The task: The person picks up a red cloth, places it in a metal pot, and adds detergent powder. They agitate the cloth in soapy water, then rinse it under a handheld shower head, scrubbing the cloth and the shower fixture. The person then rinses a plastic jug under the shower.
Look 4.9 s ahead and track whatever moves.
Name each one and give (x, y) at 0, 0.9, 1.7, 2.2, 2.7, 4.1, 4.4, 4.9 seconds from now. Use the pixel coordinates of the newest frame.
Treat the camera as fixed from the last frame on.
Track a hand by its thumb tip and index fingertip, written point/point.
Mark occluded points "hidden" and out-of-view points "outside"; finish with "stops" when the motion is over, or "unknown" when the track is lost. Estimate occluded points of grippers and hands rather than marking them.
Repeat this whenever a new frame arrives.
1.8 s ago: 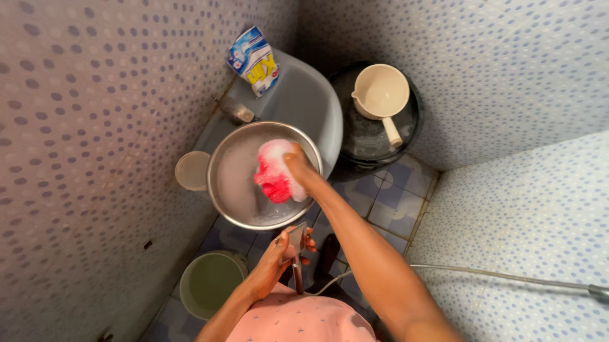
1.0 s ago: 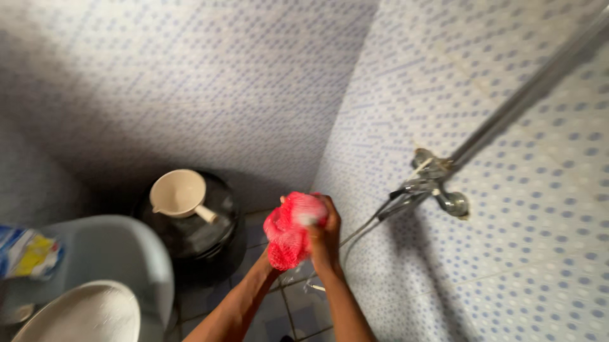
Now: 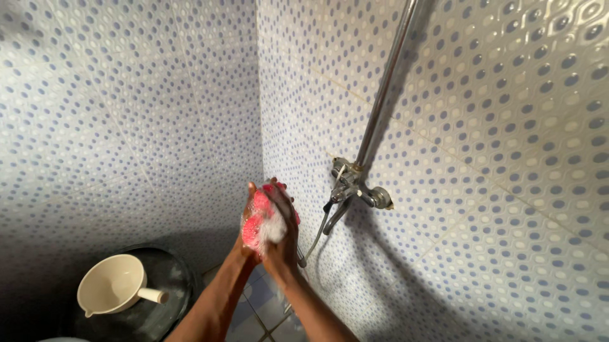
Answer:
red mesh cloth: (260, 217) (261, 213) (288, 223) (301, 215) (281, 237) (296, 197) (272, 189) (298, 181)
handheld shower head with hose: (270, 190) hidden (265, 194) (289, 188) (271, 187) (281, 205) (281, 197) (280, 183)
left hand: (257, 190)/(281, 199) (264, 193)/(278, 205) (251, 177)/(258, 194) (288, 201)/(296, 212) (253, 180)/(289, 188) (277, 208)/(286, 227) (268, 200)/(281, 215) (271, 211)/(282, 228)
right hand: (264, 222)/(270, 192) (265, 211)/(268, 187) (279, 204)/(281, 188) (303, 208)/(309, 194) (281, 234)/(290, 204) (302, 168)/(319, 158) (262, 193)/(280, 172) (294, 172)/(317, 160)

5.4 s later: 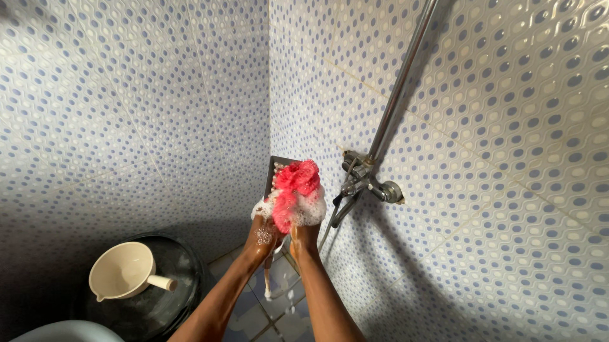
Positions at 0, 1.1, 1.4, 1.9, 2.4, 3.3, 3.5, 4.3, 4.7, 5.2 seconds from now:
red mesh cloth: (294, 190) (285, 227) (293, 234) (280, 228) (283, 233) (276, 215) (274, 210) (249, 202) (232, 178) (260, 175)
handheld shower head with hose: (278, 175) (275, 176) (286, 181) (265, 155) (277, 167) (269, 160) (245, 157) (214, 172) (211, 146) (230, 146)
left hand: (282, 215)/(281, 211) (272, 195)/(282, 199) (284, 200)/(292, 207) (265, 176)/(278, 185) (270, 194)/(272, 196) (266, 182)/(269, 180) (252, 172)/(246, 165) (237, 186)/(241, 181) (227, 165)/(245, 161) (240, 164)/(262, 165)
right hand: (289, 197)/(304, 181) (283, 226)/(280, 218) (285, 217)/(281, 210) (283, 227)/(277, 222) (286, 215)/(279, 211) (280, 202)/(276, 195) (281, 198)/(277, 189) (242, 188)/(258, 158) (215, 184)/(230, 144) (266, 163)/(281, 144)

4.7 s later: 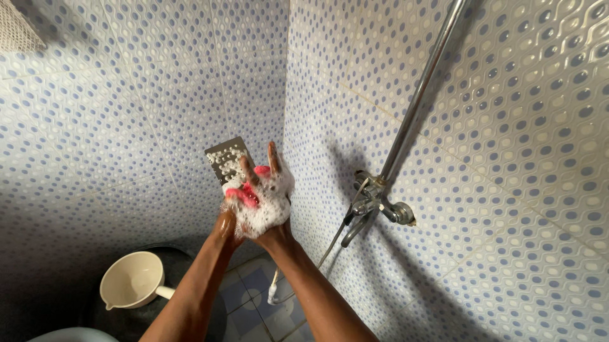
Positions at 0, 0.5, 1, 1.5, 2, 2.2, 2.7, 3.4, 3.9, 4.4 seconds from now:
red mesh cloth: (249, 192) (275, 190) (267, 176) (288, 166) (278, 168) (284, 170) (316, 165) (275, 165) (254, 190) (266, 181)
handheld shower head with hose: (228, 161) (246, 161) (266, 171) (285, 181) (269, 179) (268, 172) (279, 168) (268, 172) (257, 206) (266, 194)
left hand: (242, 179)/(259, 176) (256, 179)/(276, 180) (285, 212)/(277, 187) (267, 211)/(271, 220) (260, 204)/(256, 199) (260, 210)/(253, 207) (260, 207)/(269, 212) (261, 206)/(267, 207) (255, 219)/(261, 228) (256, 221)/(262, 229)
right hand: (233, 197)/(249, 160) (281, 179)/(296, 161) (258, 178)/(267, 154) (295, 148)/(299, 137) (279, 153)/(281, 142) (286, 150)/(291, 140) (322, 146)/(328, 138) (282, 152)/(286, 141) (253, 161)/(255, 149) (265, 158)/(267, 147)

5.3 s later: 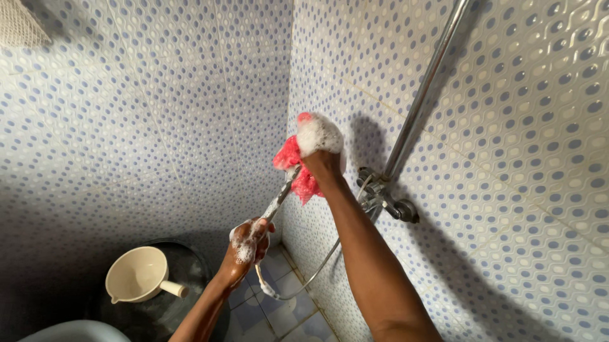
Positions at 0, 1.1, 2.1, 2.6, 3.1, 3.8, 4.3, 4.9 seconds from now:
red mesh cloth: (297, 160) (292, 160) (295, 171) (315, 153) (304, 163) (272, 160) (287, 199) (285, 210)
handheld shower head with hose: (292, 174) (288, 132) (300, 115) (353, 94) (318, 87) (244, 108) (199, 115) (205, 85)
left hand: (264, 218)/(272, 231) (272, 213)/(274, 231) (286, 204)/(292, 216) (292, 212)/(299, 211) (281, 205)/(292, 203) (267, 107)/(251, 105) (187, 106)/(210, 103) (215, 109)/(233, 104)
right hand: (303, 132)/(307, 122) (301, 132)/(303, 122) (294, 158)/(301, 141) (330, 134)/(342, 129) (301, 147)/(312, 130) (267, 163)/(271, 119) (272, 180)/(280, 189) (273, 199)/(274, 185)

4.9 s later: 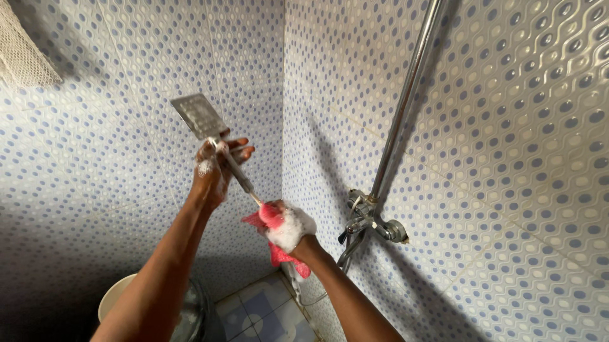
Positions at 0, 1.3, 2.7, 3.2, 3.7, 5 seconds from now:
red mesh cloth: (277, 233) (275, 196) (281, 251) (272, 178) (247, 163) (225, 183)
handheld shower head with hose: (201, 117) (217, 158) (182, 154) (268, 246) (204, 245) (237, 264)
left hand: (209, 138)/(227, 133) (248, 183)/(247, 181) (199, 156)/(207, 162) (237, 200)/(239, 200) (229, 162)/(237, 174) (207, 161)/(222, 168)
right hand: (265, 222)/(267, 208) (325, 186)/(305, 175) (294, 229)/(300, 227) (281, 173)/(290, 154) (254, 177)/(263, 144) (232, 210)/(230, 196)

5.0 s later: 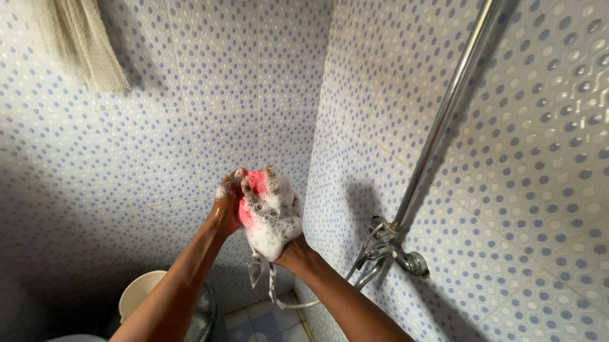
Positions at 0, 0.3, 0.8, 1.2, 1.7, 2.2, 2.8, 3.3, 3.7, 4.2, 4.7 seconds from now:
red mesh cloth: (254, 193) (289, 175) (320, 151) (311, 146) (301, 163) (307, 169) (273, 181) (314, 190) (320, 204) (320, 189) (332, 183)
handheld shower head with hose: (255, 272) (272, 238) (277, 235) (266, 218) (270, 244) (266, 242) (258, 242) (261, 256) (259, 254) (254, 254) (279, 276)
left hand: (241, 171)/(254, 179) (271, 142)/(279, 150) (295, 125)/(304, 134) (293, 148)/(304, 150) (309, 168)/(310, 172) (311, 175)/(310, 179) (301, 172)/(307, 175) (287, 169)/(296, 170) (297, 175)/(302, 179) (299, 193)/(302, 182) (301, 210)/(309, 199)
right hand: (257, 220)/(256, 206) (292, 182)/(296, 163) (328, 160)/(341, 140) (308, 158)/(327, 134) (293, 180)/(319, 151) (294, 179)/(329, 149) (255, 214)/(279, 162) (303, 188)/(327, 177) (317, 205)/(329, 209) (311, 184)/(327, 184) (322, 176)/(340, 177)

